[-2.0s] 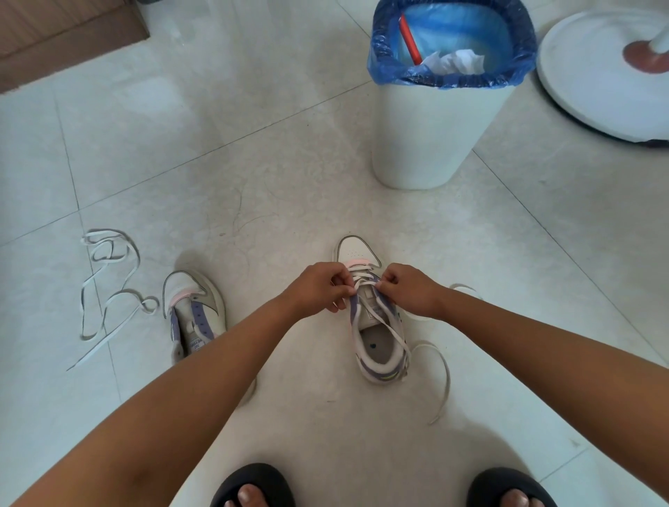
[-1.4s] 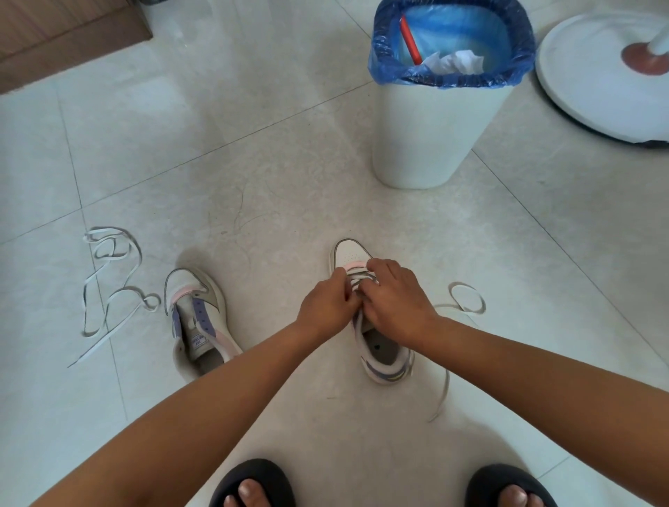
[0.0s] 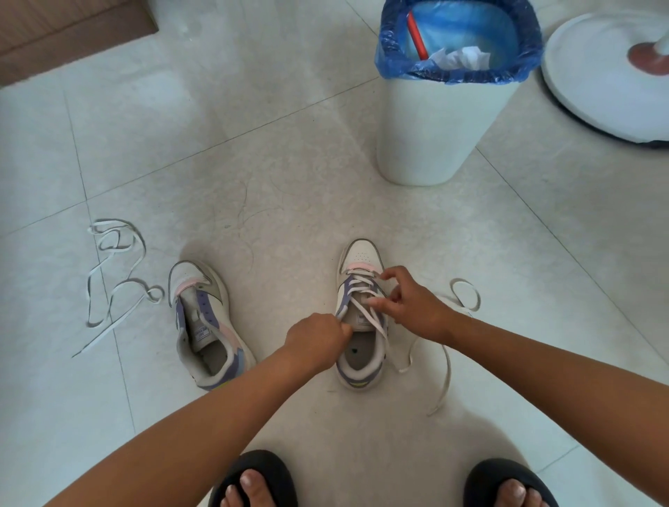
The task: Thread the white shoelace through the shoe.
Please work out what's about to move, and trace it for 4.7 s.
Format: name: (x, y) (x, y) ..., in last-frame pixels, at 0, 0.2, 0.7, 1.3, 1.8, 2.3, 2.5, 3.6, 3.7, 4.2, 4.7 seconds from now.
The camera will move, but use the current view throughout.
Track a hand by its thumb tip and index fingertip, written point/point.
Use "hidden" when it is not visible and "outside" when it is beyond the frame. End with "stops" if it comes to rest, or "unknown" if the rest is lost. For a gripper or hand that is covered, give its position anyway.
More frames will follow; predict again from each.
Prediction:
white and purple sneaker: (361, 314) (348, 308) (339, 312) (339, 312) (339, 312) (339, 312) (339, 312) (336, 308) (336, 308) (339, 307) (356, 302)
white shoelace: (363, 290) (358, 287) (382, 276) (371, 272) (356, 265) (355, 261) (358, 273) (346, 280) stops
left hand: (332, 328)/(326, 333) (319, 324)/(311, 340) (376, 269)/(379, 276) (362, 274)/(357, 288) (340, 267)/(342, 281) (364, 253)/(367, 262) (406, 257)/(400, 266) (340, 288)/(346, 281) (340, 288)/(346, 280) (338, 282)/(337, 285) (259, 301)/(262, 299)
right hand: (365, 303)/(377, 292) (389, 304)/(399, 308) (444, 271)/(439, 267) (542, 249)/(544, 252) (574, 251)/(576, 261) (518, 289)/(526, 287) (417, 314)/(423, 313) (349, 283)/(355, 280) (346, 283)/(352, 281) (349, 313)/(366, 301) (370, 307)/(384, 308)

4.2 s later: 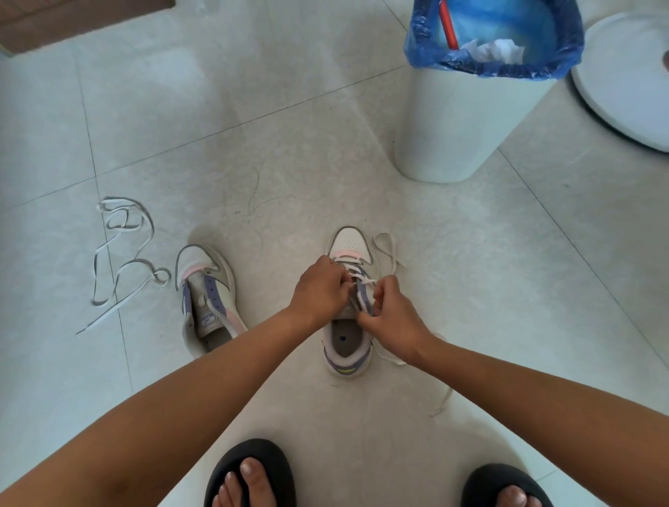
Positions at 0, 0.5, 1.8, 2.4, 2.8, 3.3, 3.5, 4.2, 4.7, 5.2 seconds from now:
white and purple sneaker: (349, 302) (367, 298) (386, 289) stops
white shoelace: (359, 275) (361, 273) (397, 261) (395, 266) stops
left hand: (348, 276)/(347, 279) (267, 291)/(270, 288) (387, 270)/(381, 262) (385, 273)/(380, 275) stops
right hand: (358, 309)/(376, 298) (379, 304)/(395, 305) (393, 287)/(407, 286) (404, 261)/(401, 268) (397, 262)/(400, 257) (412, 271)/(414, 266) (403, 263)/(406, 255) (404, 255)/(402, 260) (389, 269)/(392, 258) (411, 258)/(401, 252)

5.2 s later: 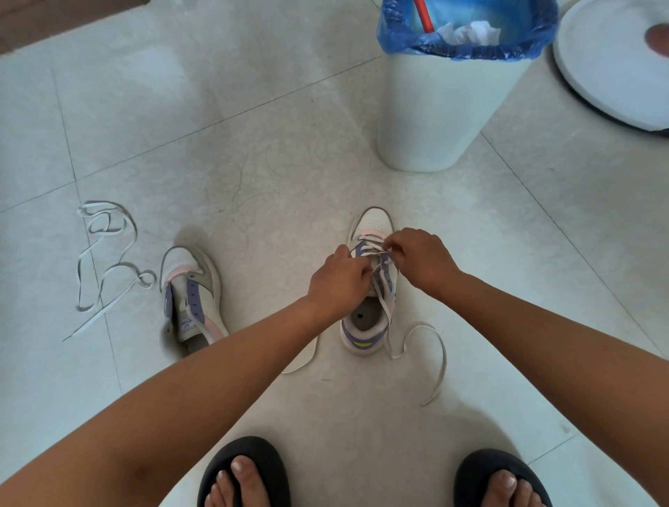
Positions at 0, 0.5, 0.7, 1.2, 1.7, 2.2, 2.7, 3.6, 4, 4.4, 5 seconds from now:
white and purple sneaker: (369, 281) (369, 283) (367, 286) (370, 283) (365, 288) (365, 288) (366, 288) (365, 296) stops
white shoelace: (377, 255) (377, 257) (373, 260) (373, 267) (366, 270) (368, 271) (375, 269) (363, 276) stops
left hand: (367, 264)/(364, 268) (370, 262)/(363, 267) (364, 261)/(363, 267) (355, 298)/(350, 300) (345, 295)/(339, 306) (311, 309)/(302, 312) (369, 267)/(364, 258) (353, 280)/(344, 286) (356, 276)/(342, 311) (298, 325)/(313, 320) (360, 235)/(363, 228)
right hand: (396, 248)/(386, 243) (394, 262)/(389, 257) (380, 269)/(394, 255) (383, 288)/(397, 282) (367, 308)/(388, 287) (418, 276)/(421, 289) (373, 271)/(387, 280) (375, 278)/(384, 293) (368, 275)/(375, 290) (381, 278)/(384, 292) (362, 269)/(371, 268)

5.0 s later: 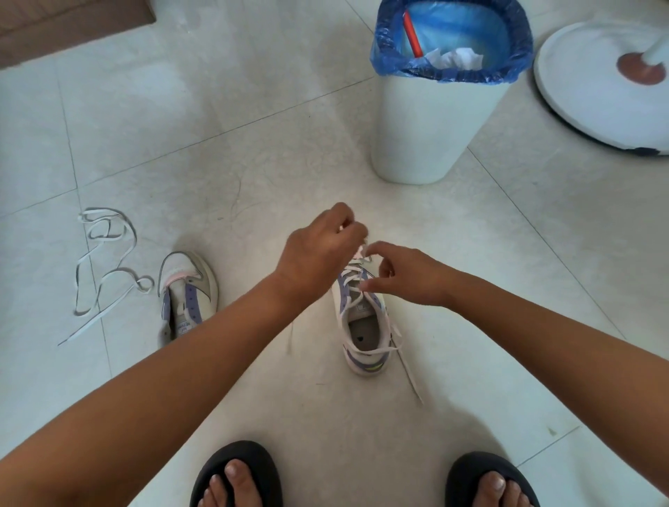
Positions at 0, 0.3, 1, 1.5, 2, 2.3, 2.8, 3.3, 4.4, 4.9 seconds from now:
white and purple sneaker: (359, 303) (357, 303) (340, 301) (339, 301) (338, 301) (340, 300) (340, 300) (358, 307) stops
white shoelace: (355, 276) (361, 276) (349, 279) (366, 276) (369, 276) (348, 269) (347, 263) (368, 277) (390, 286) (382, 301)
left hand: (354, 240)/(356, 234) (360, 301)/(338, 280) (246, 270)/(246, 269) (358, 266)/(341, 266) (356, 277)/(352, 279) (353, 225)/(357, 240) (283, 210)/(288, 213) (210, 156)/(218, 162) (399, 272)/(411, 286) (460, 386)/(480, 399)
right hand: (355, 273)/(364, 273) (396, 219)/(388, 232) (523, 228)/(511, 231) (541, 216)/(528, 214) (526, 197)/(510, 199) (403, 268)/(396, 269) (362, 271)/(358, 285) (384, 288)/(382, 303) (392, 246)/(382, 255) (421, 241)/(417, 242)

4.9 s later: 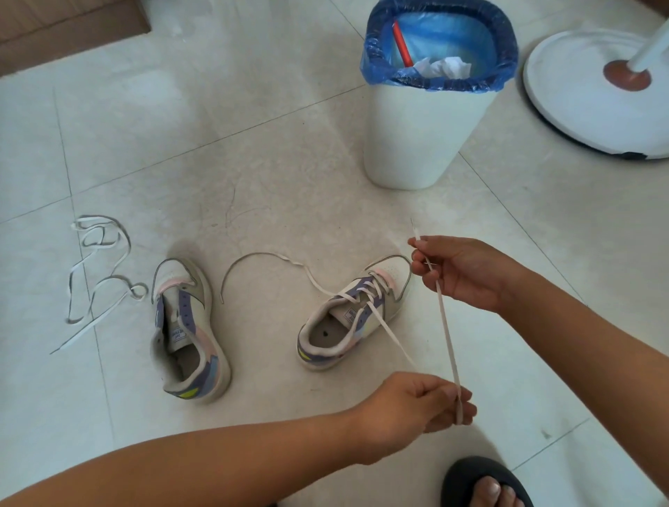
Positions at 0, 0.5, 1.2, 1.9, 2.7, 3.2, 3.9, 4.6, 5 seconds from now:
white and purple sneaker: (353, 314) (353, 313) (352, 247) (359, 241) (356, 261) (352, 254) (352, 287) (357, 314) (352, 319)
white shoelace: (374, 306) (374, 295) (352, 244) (365, 236) (363, 255) (372, 242) (382, 274) (360, 302) (359, 304)
left hand: (452, 390)/(472, 403) (356, 314)/(361, 305) (333, 254)/(337, 253) (346, 257)/(349, 250) (346, 261)/(350, 259) (358, 257)/(369, 261) (353, 275)/(361, 286) (336, 270)/(331, 284) (341, 273)/(324, 285)
right hand: (413, 246)/(408, 247) (383, 284)/(384, 288) (370, 259)/(370, 270) (367, 255)/(368, 261) (369, 266)/(368, 250) (365, 250)/(362, 248) (384, 229)/(383, 240) (379, 280)/(374, 271) (365, 280)/(383, 280)

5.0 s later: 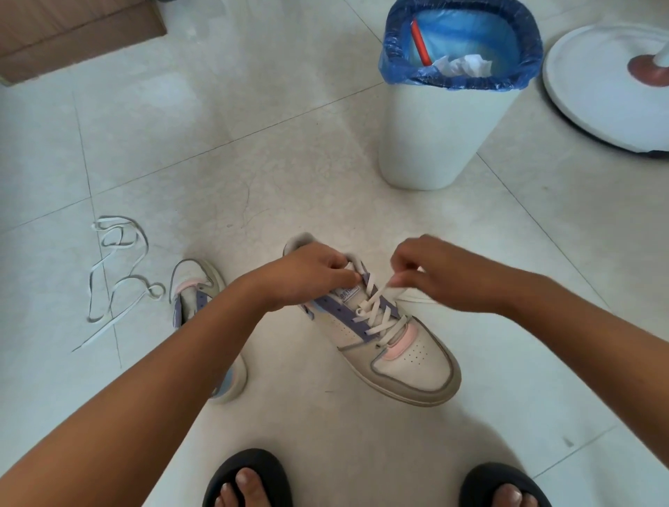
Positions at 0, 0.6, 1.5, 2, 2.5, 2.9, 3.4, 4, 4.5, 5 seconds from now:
white and purple sneaker: (372, 322) (369, 329) (374, 331) (389, 311) (382, 294) (378, 308) (339, 355) (335, 352) (344, 354) (344, 354)
white shoelace: (378, 307) (376, 309) (380, 307) (394, 294) (392, 281) (397, 295) (341, 334) (340, 340) (352, 341) (354, 344)
left hand: (360, 276)/(343, 288) (349, 271)/(332, 298) (352, 267)/(321, 272) (364, 255)/(353, 277) (368, 261)/(364, 282) (364, 277)/(354, 293) (331, 308)/(299, 314) (319, 302)/(294, 307) (339, 301)/(322, 315) (339, 301)/(324, 316)
right hand: (384, 283)/(403, 283) (428, 261)/(425, 268) (388, 264)/(389, 267) (418, 247)/(408, 256) (374, 260)/(384, 259) (393, 233)/(391, 238) (495, 197)/(486, 198) (395, 306)/(387, 333) (346, 312)/(342, 307) (349, 310)/(372, 301)

